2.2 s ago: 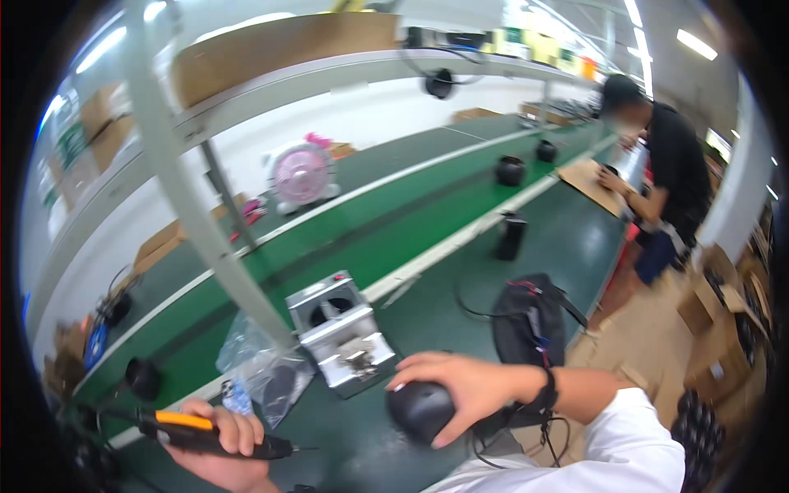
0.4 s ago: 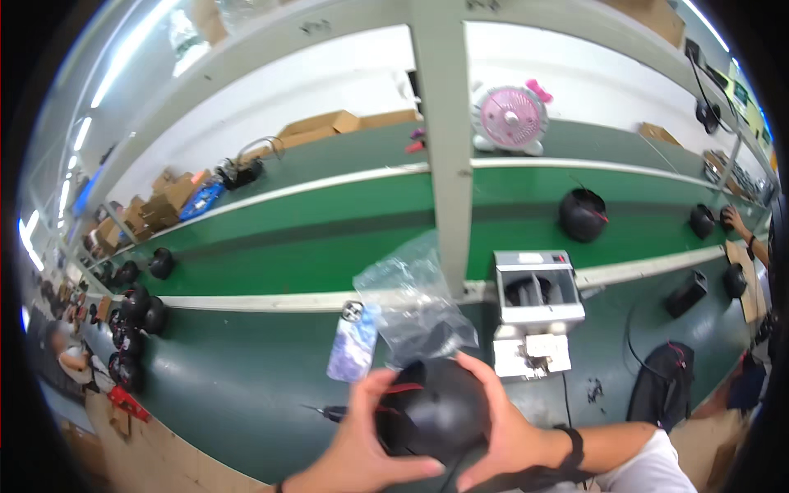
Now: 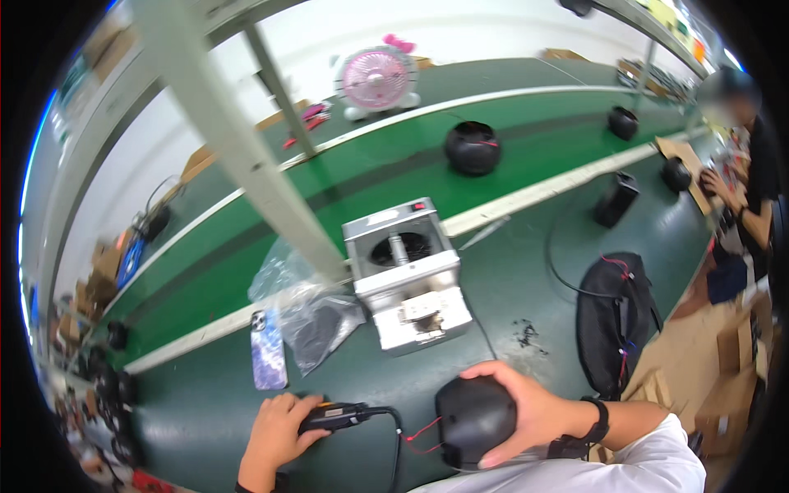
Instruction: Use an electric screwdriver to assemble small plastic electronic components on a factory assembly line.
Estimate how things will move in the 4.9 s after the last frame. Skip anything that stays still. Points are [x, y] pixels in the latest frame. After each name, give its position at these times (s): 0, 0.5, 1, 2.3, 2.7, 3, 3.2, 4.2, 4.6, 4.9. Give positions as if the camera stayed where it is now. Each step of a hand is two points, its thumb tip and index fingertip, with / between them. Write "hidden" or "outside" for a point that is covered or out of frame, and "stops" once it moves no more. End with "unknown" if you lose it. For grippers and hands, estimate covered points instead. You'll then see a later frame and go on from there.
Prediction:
black and orange electric screwdriver: [323, 418] [292, 336] [264, 436] [286, 398] [294, 314] [369, 422] [400, 421] [403, 417] [329, 275] [274, 321]
round black plastic housing: [475, 420] [446, 414] [433, 425] [418, 414] [408, 422] [401, 422] [392, 418] [403, 426] [420, 423] [417, 419]
left hand: [325, 440]/[310, 399] [280, 384]/[344, 287] [230, 448]/[344, 341] [325, 392]/[385, 361] [268, 274]/[366, 257] [433, 468]/[537, 364] [475, 473]/[501, 411] [439, 473]/[455, 421] [277, 266]/[382, 239] [225, 275]/[350, 234]
right hand: [483, 461]/[467, 374] [464, 452]/[460, 366] [458, 457]/[455, 370] [444, 433]/[454, 360] [442, 443]/[450, 365] [433, 448]/[444, 366] [426, 446]/[440, 366] [443, 452]/[455, 352] [461, 456]/[461, 361] [460, 454]/[457, 356]

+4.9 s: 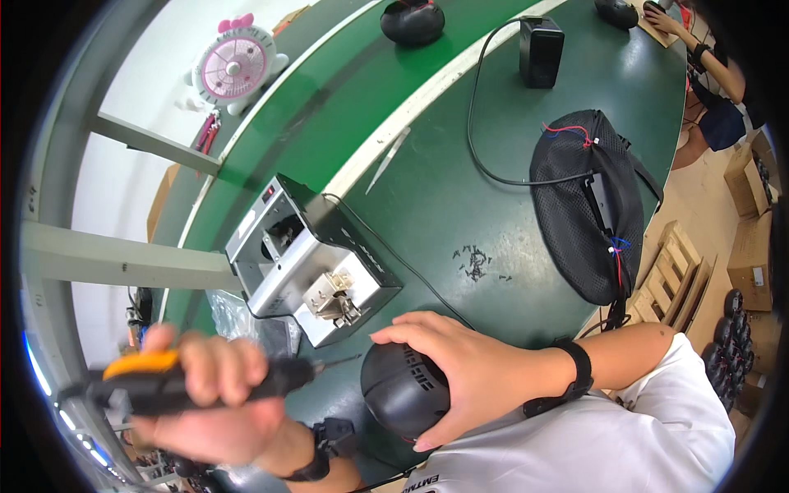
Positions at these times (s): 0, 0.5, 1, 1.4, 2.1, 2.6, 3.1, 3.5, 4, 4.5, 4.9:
black and orange electric screwdriver: [197, 382] [223, 409] [231, 395] [215, 414] [156, 351] [173, 377] [232, 364] [265, 399] [206, 447] [325, 384] [290, 424]
round black plastic housing: [404, 386] [398, 392] [397, 384] [403, 391] [422, 381] [423, 374] [422, 370] [417, 388] [402, 403] [394, 154] [353, 67]
left hand: [120, 399]/[156, 323] [153, 389]/[204, 375] [187, 391]/[267, 391] [213, 432]/[270, 438] [116, 367]/[189, 294] [119, 367]/[167, 319] [176, 336]/[238, 330] [219, 377]/[271, 407] [188, 452]/[207, 423] [350, 391]/[323, 370] [264, 462]/[250, 457]
right hand: [426, 435]/[380, 335] [431, 440]/[377, 335] [416, 436]/[380, 325] [425, 439]/[378, 329] [440, 436]/[391, 356] [441, 425]/[398, 339] [437, 422]/[399, 336] [429, 434]/[390, 362] [464, 414]/[400, 347] [428, 82]/[407, 87] [367, 34]/[374, 50]

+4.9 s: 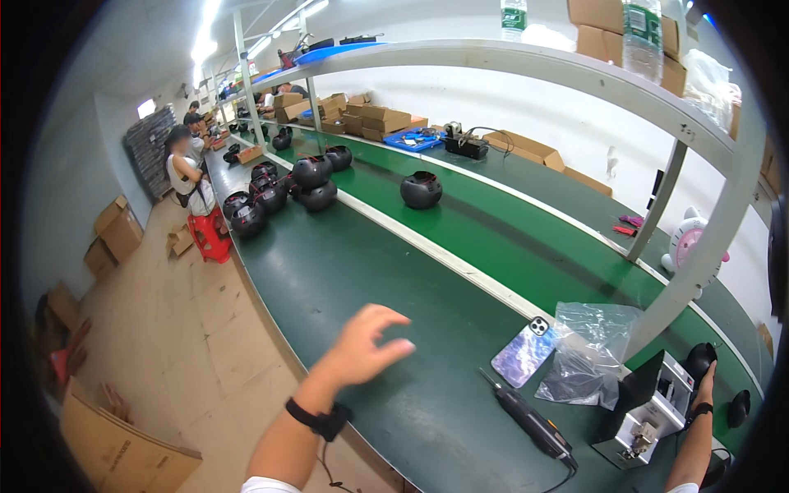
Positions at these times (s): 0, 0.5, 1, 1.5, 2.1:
round black plastic housing: [248, 219] [248, 219] [250, 214] [256, 218] [561, 469]
left hand: [405, 347]/[401, 321] [252, 242]/[223, 246] [250, 224]/[225, 208] [263, 239]/[239, 218] [449, 482]/[468, 481]
right hand: [716, 360]/[703, 363] outside/[547, 453] [408, 488]/[406, 432] [396, 477]/[401, 417] [587, 465]/[551, 405]

